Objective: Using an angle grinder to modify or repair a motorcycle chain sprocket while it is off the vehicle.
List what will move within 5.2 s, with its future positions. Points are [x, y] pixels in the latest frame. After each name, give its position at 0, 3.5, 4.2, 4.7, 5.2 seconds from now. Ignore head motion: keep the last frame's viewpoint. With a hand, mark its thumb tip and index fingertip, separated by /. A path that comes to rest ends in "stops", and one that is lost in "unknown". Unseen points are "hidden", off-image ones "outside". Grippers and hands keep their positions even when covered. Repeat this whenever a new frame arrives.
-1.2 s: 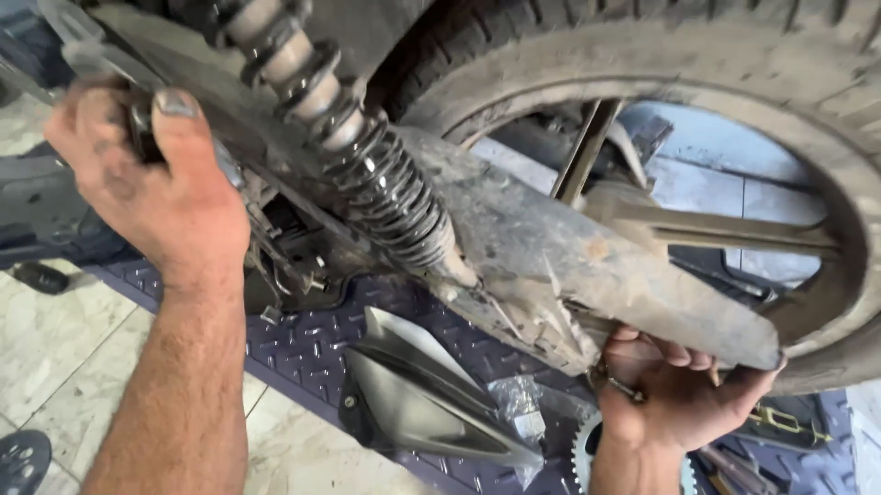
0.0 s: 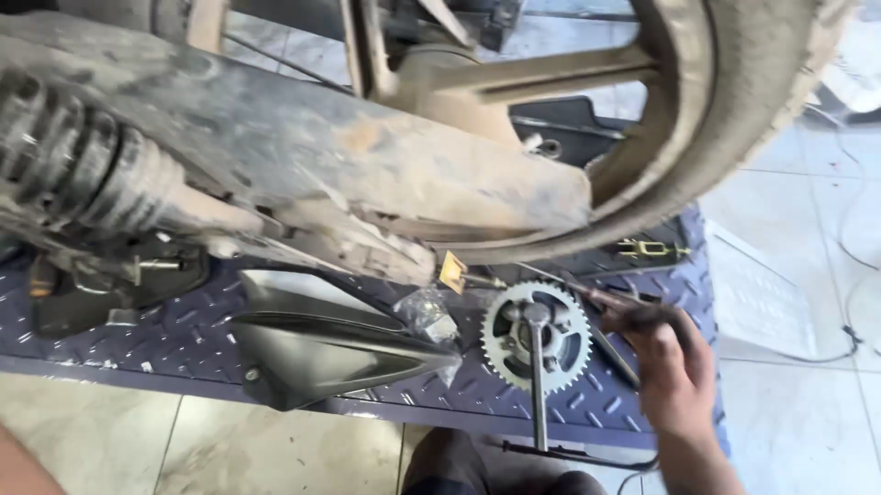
gold metal chain adjuster: [468, 276] [528, 269] [618, 400] outside outside
left hand: [140, 130]/[139, 121] outside [430, 416]/[423, 394] outside outside
right hand: [658, 326]/[632, 314] [543, 287]/[550, 311] [758, 473]/outside outside outside

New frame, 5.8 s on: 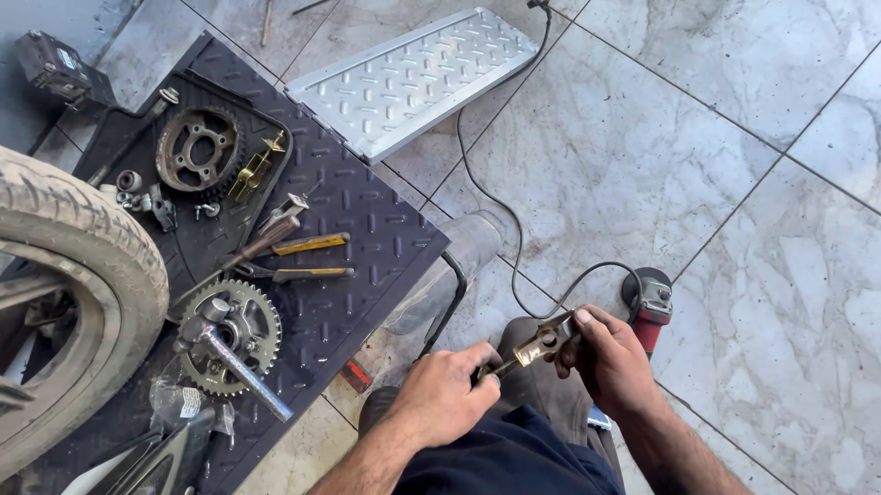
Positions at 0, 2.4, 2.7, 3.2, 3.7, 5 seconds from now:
gold metal chain adjuster: [540, 345] [475, 305] [301, 356] [230, 343] [221, 351] [213, 347]
red and grey angle grinder: [648, 311] [781, 318] [602, 276] [291, 322] [222, 343] [230, 361]
left hand: [492, 380]/[493, 365] [437, 340]/[435, 326] [263, 399]/[266, 390] [213, 378]/[227, 365] [219, 380]/[232, 358] [212, 378]/[232, 363]
right hand: [587, 315]/[566, 328] [780, 356]/[841, 302] [585, 288]/[605, 215] [334, 358]/[292, 270] [261, 362]/[201, 297] [269, 376]/[204, 316]

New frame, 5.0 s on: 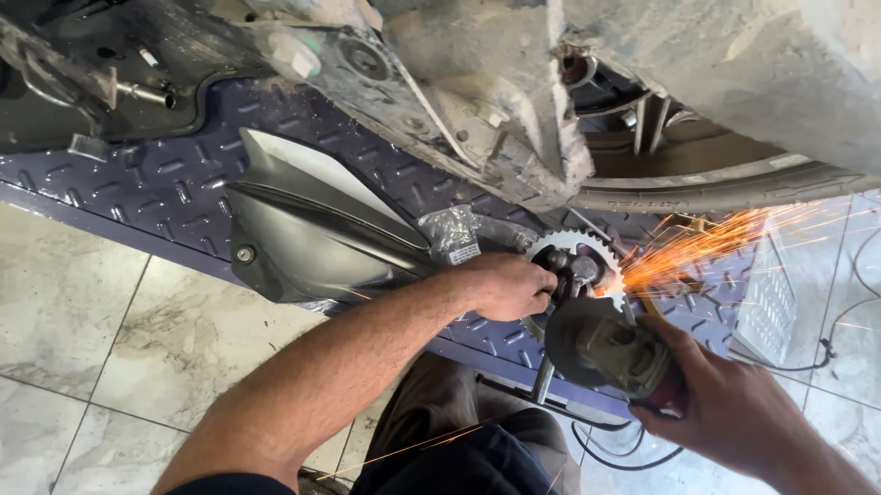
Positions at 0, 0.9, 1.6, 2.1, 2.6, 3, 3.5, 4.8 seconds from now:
gold metal chain adjuster: [571, 287] [566, 286] [570, 285] [567, 288] [568, 288] [581, 307] [577, 281] [583, 289]
red and grey angle grinder: [626, 360] [621, 352] [624, 353] [621, 355] [621, 358] [680, 386] [641, 349] [635, 359]
left hand: [545, 302]/[544, 298] [544, 304]/[545, 299] [547, 304]/[547, 297] [546, 305]/[547, 301] [546, 305]/[545, 297] [560, 298]/[540, 289] [564, 261]/[536, 288] [569, 275]/[544, 290]
right hand: [635, 412]/[646, 306] [637, 415]/[650, 312] [641, 414]/[655, 309] [637, 418]/[650, 312] [631, 415]/[644, 313] [687, 442]/[722, 353] [642, 404]/[673, 313] [636, 410]/[663, 317]

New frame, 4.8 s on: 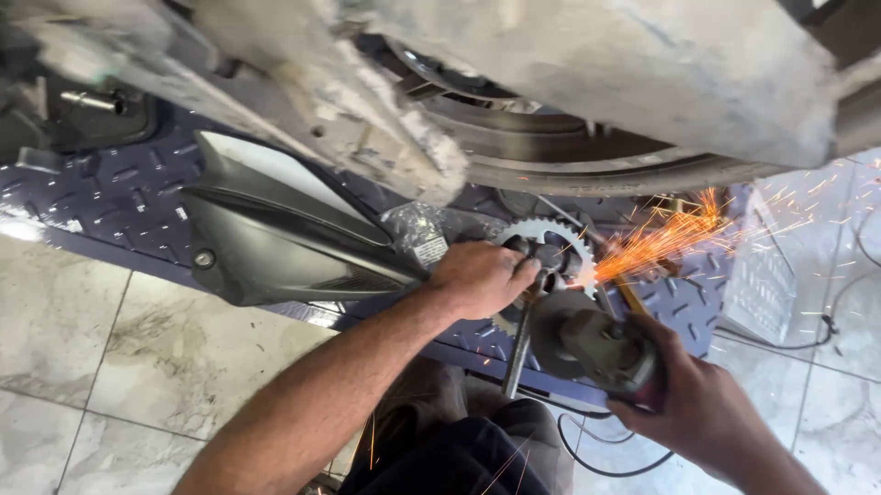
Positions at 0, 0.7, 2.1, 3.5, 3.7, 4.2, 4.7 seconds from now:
gold metal chain adjuster: [551, 282] [546, 305] [546, 285] [548, 319] [547, 319] [537, 312] [567, 343]
red and grey angle grinder: [606, 351] [627, 383] [597, 356] [636, 393] [629, 384] [614, 384] [716, 457]
left hand: [535, 268]/[514, 284] [531, 270]/[506, 285] [529, 274]/[506, 286] [508, 314]/[514, 290] [506, 318]/[530, 289] [532, 292]/[503, 282] [538, 325]/[530, 297]
right hand: [606, 404]/[634, 307] [627, 438]/[657, 351] [600, 408]/[627, 321] [618, 442]/[677, 366] [609, 429]/[664, 355] [600, 429]/[653, 358] outside/[756, 443]

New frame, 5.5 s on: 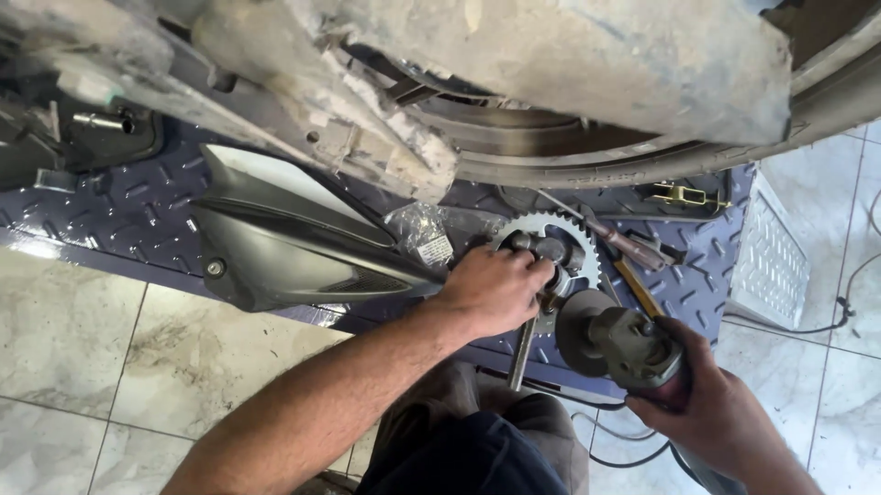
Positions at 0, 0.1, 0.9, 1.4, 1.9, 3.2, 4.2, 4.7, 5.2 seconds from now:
gold metal chain adjuster: [553, 293] [545, 303] [552, 284] [564, 311] [539, 298] [536, 282] stops
red and grey angle grinder: [633, 352] [628, 350] [602, 350] [703, 387] [628, 346] [600, 343] stops
steel socket wrench: [527, 330] [527, 330] [507, 327] [511, 317] stops
left hand: [533, 309]/[534, 267] [534, 309]/[539, 269] [523, 305]/[531, 274] [517, 305]/[523, 285] [503, 295]/[510, 288] stops
right hand: [630, 401]/[669, 319] [631, 401]/[667, 319] [610, 401]/[638, 307] [701, 435]/[739, 357] [622, 394]/[658, 309] [605, 393]/[627, 305] stops

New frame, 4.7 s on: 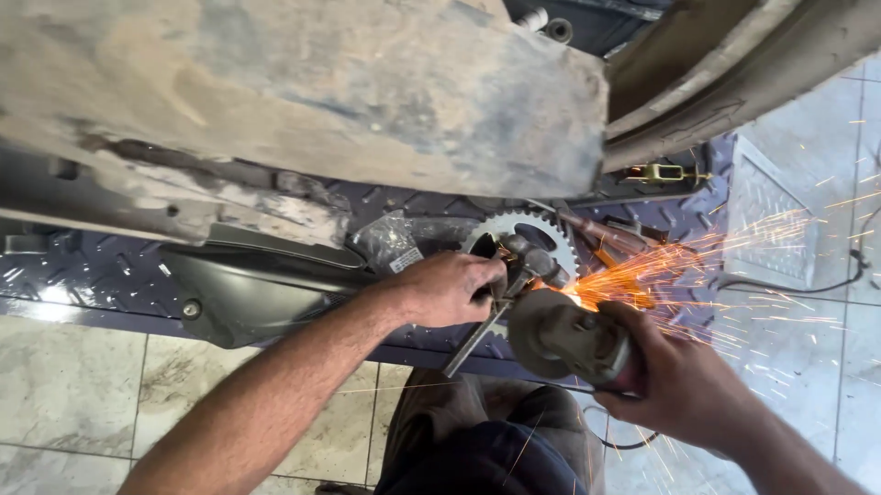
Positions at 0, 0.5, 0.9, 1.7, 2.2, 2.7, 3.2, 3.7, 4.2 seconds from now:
gold metal chain adjuster: [518, 286] [515, 288] [527, 290] [520, 293] [532, 319] [525, 291] [524, 297] stops
red and grey angle grinder: [585, 342] [588, 340] [606, 338] [599, 330] [643, 360] [597, 342] [605, 346] [601, 348] [604, 353]
right hand: [598, 397]/[607, 301] [600, 394]/[614, 299] [623, 391]/[627, 302] [615, 379]/[610, 289] [657, 414]/[665, 320] [609, 401]/[623, 304] [619, 398]/[632, 302] [611, 401]/[617, 302] [622, 407]/[628, 307]

